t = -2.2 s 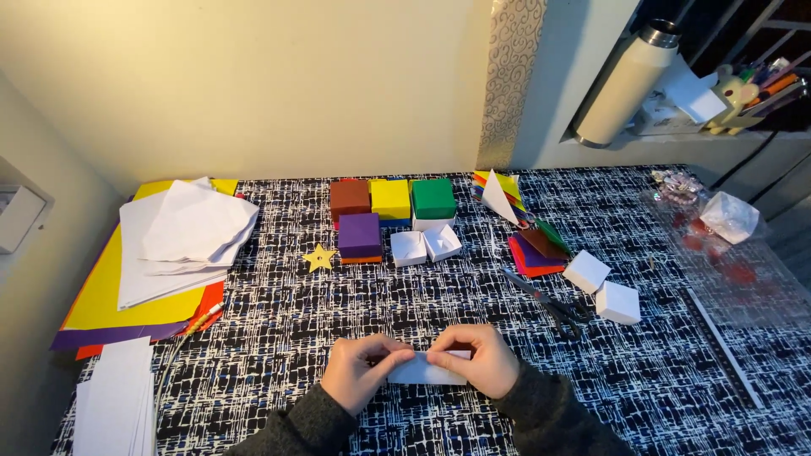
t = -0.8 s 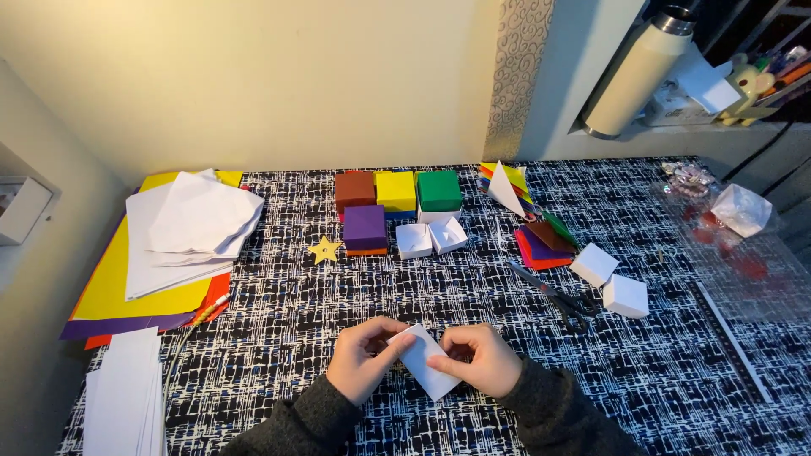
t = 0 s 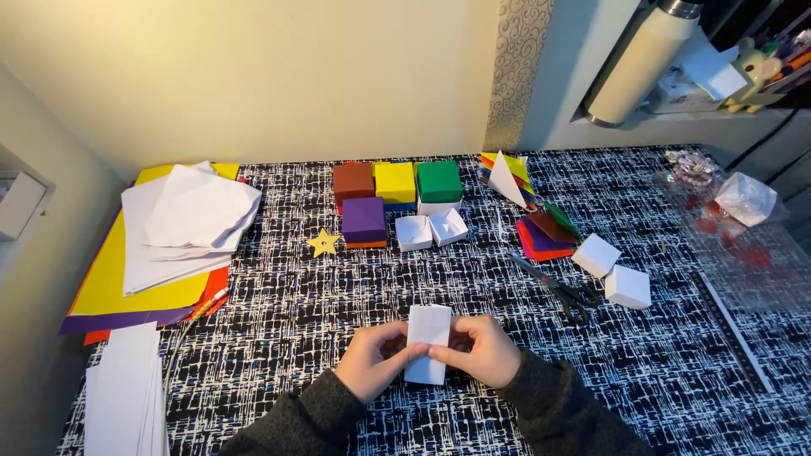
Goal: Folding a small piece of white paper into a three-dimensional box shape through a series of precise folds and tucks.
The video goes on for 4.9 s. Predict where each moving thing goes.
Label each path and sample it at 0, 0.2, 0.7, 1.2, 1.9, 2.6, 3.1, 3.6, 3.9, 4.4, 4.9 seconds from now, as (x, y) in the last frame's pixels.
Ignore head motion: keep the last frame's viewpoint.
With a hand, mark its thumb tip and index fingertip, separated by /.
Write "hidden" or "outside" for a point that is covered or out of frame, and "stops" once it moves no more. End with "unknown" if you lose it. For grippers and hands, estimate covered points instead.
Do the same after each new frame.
small folded white paper: (427, 342) (427, 356) (419, 330) (424, 347) (430, 357) (423, 350) (429, 336) (430, 328) (430, 326) (426, 322) (418, 324)
left hand: (424, 349)/(425, 345) (423, 352)/(417, 357) (404, 327)/(407, 316) (409, 333)/(409, 324) (424, 349)/(420, 350) (410, 334)/(409, 340) (397, 321)/(414, 316) (398, 325)/(404, 313) (400, 326)/(400, 309) (397, 323)/(394, 304) (405, 329)/(400, 305)
right hand: (431, 352)/(428, 335) (439, 337)/(436, 333) (447, 331)/(453, 332) (444, 328)/(442, 338) (433, 343)/(431, 344) (449, 332)/(450, 334) (461, 318)/(462, 318) (461, 312)/(463, 313) (454, 320)/(455, 324) (451, 329)/(456, 332) (444, 331)/(445, 336)

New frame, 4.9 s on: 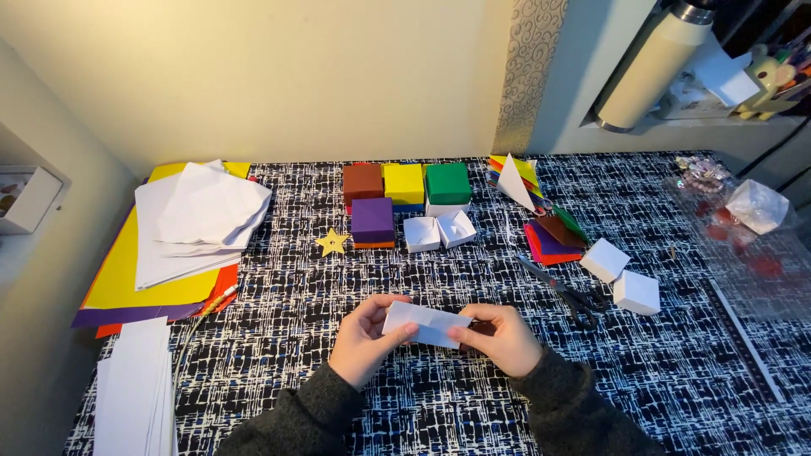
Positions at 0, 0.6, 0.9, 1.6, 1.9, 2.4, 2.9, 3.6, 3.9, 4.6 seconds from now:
small folded white paper: (426, 324) (416, 332) (424, 333) (431, 327) (438, 338) (439, 314) (418, 319) (422, 320) (420, 325) (414, 334)
left hand: (412, 329)/(408, 305) (425, 345)/(427, 327) (426, 347)/(429, 325) (430, 360)/(433, 343) (434, 373)/(436, 357) (414, 333)/(411, 331) (388, 310)/(390, 314) (401, 318)/(395, 308) (403, 321)/(397, 317) (425, 347)/(427, 340)
right hand: (451, 332)/(452, 337) (433, 358)/(443, 365) (433, 365)/(439, 370) (440, 348)/(448, 351) (461, 325)/(466, 331) (472, 318)/(470, 317) (448, 347)/(444, 342) (450, 333)/(452, 335) (445, 345)/(451, 354) (436, 356)/(441, 365)

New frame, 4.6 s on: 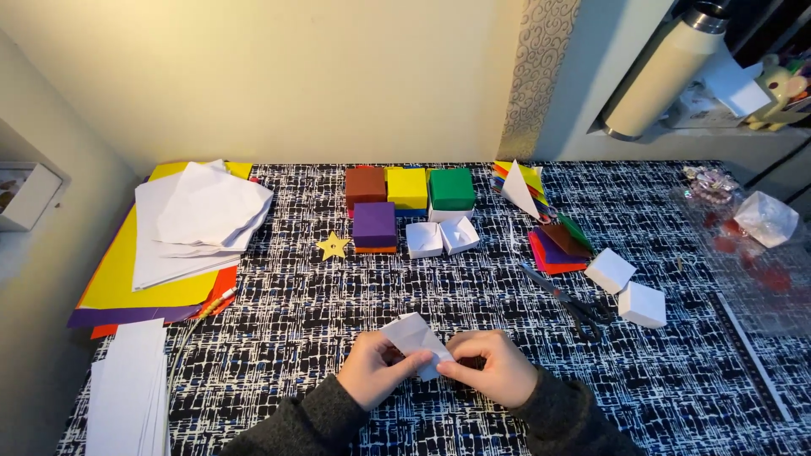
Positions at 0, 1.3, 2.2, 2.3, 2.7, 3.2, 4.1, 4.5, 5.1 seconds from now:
small folded white paper: (417, 343) (435, 362) (425, 334) (424, 337) (431, 329) (430, 347) (432, 346) stops
left hand: (428, 357)/(430, 350) (436, 394)/(434, 373) (405, 336)/(416, 324) (399, 333)/(410, 316) (405, 341)/(414, 311) (415, 342)/(408, 306) (404, 330)/(404, 324) stops
right hand: (438, 367)/(444, 376) (455, 344)/(460, 346) (465, 342)/(463, 340) (462, 347)/(452, 336) (470, 328)/(452, 323) (446, 357)/(437, 330) (449, 352)/(444, 330) (449, 352)/(444, 329) (461, 334)/(452, 327)

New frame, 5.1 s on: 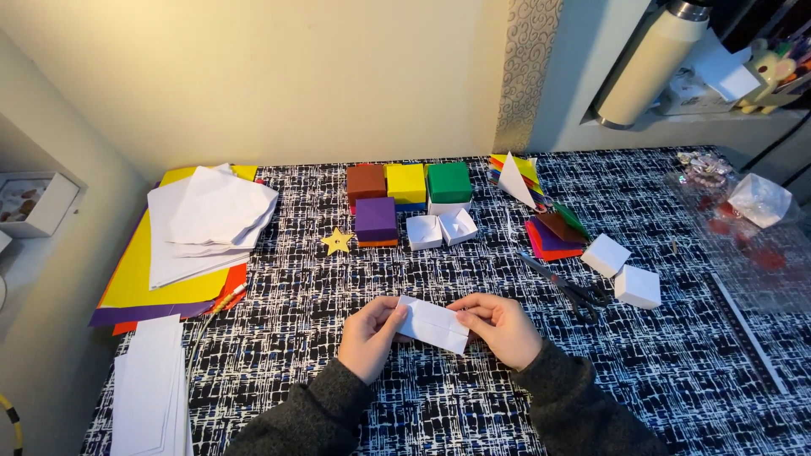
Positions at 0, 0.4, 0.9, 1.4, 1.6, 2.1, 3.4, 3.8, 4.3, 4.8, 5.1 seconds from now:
small folded white paper: (432, 324) (433, 325) (443, 348) (450, 373) (446, 369) (439, 320) (431, 320) (429, 318) (429, 310) stops
left hand: (402, 313)/(409, 308) (402, 312)/(411, 307) (419, 325)/(422, 309) (432, 346)/(433, 320) (428, 335)/(431, 313) (435, 348)/(430, 310) (424, 350)/(418, 337) (431, 357)/(420, 328) (426, 344)/(422, 330) (414, 329)/(420, 316) (412, 328)/(423, 319)
right hand: (459, 318)/(450, 311) (462, 317)/(452, 303) (450, 330)/(436, 312) (445, 338)/(433, 322) (446, 336)/(435, 312) (448, 337)/(448, 282) (457, 325)/(449, 299) (453, 331)/(446, 327) (455, 334)/(450, 331) (455, 321)/(452, 320) (458, 320)/(448, 317)

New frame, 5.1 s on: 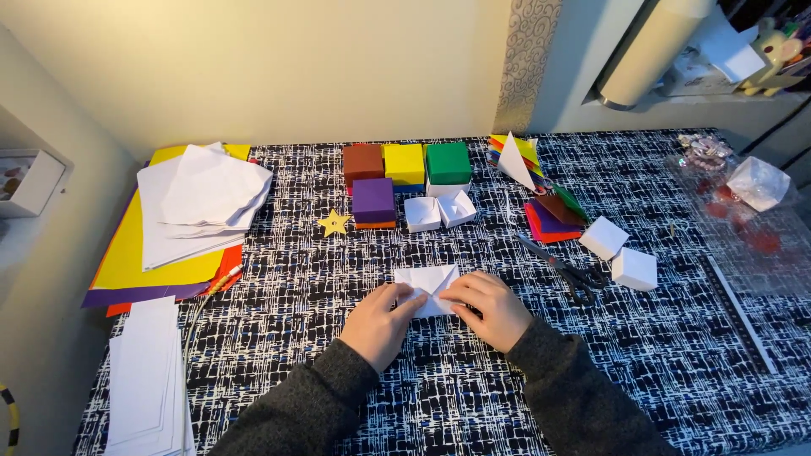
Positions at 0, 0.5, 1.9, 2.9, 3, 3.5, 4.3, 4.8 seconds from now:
left hand: (409, 311)/(420, 302) (403, 322)/(428, 304) (390, 338)/(409, 317) (397, 324)/(397, 326) (400, 321)/(399, 325) (426, 332)/(425, 305) (388, 314)/(408, 296) (419, 343)/(425, 311)
right hand: (455, 303)/(445, 300) (449, 321)/(437, 322) (465, 315)/(445, 315) (475, 295)/(469, 301) (470, 293)/(456, 278) (460, 301)/(450, 295) (454, 318)/(437, 301) (442, 333)/(434, 325)

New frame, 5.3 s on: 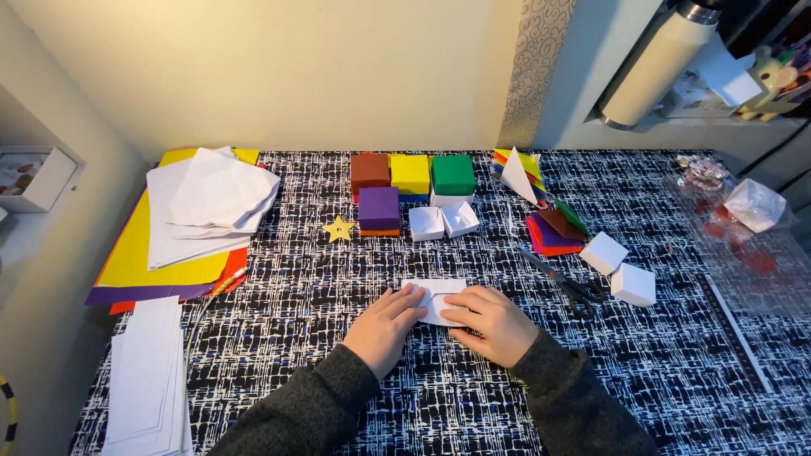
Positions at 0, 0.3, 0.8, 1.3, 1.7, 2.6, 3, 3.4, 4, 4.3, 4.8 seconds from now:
small folded white paper: (433, 301) (436, 300) (438, 308) (439, 307) (435, 306) (436, 326) (439, 329) (439, 322) (443, 314) stops
left hand: (401, 323)/(426, 310) (422, 326)/(421, 316) (407, 322)/(424, 315) (413, 331)/(427, 311) (421, 325)/(428, 311) (435, 328)/(433, 328) (432, 323)/(428, 326) (423, 311)/(425, 314) (410, 299)/(411, 301) (409, 298)/(409, 300) (424, 317)/(420, 316)
right hand: (453, 332)/(443, 313) (458, 319)/(449, 310) (457, 317)/(453, 309) (460, 319)/(445, 304) (452, 321)/(444, 315) (446, 321)/(442, 327) (457, 314)/(456, 318) (471, 301)/(470, 305) (474, 293)/(472, 294) (475, 292)/(472, 297) (473, 297)/(475, 287)

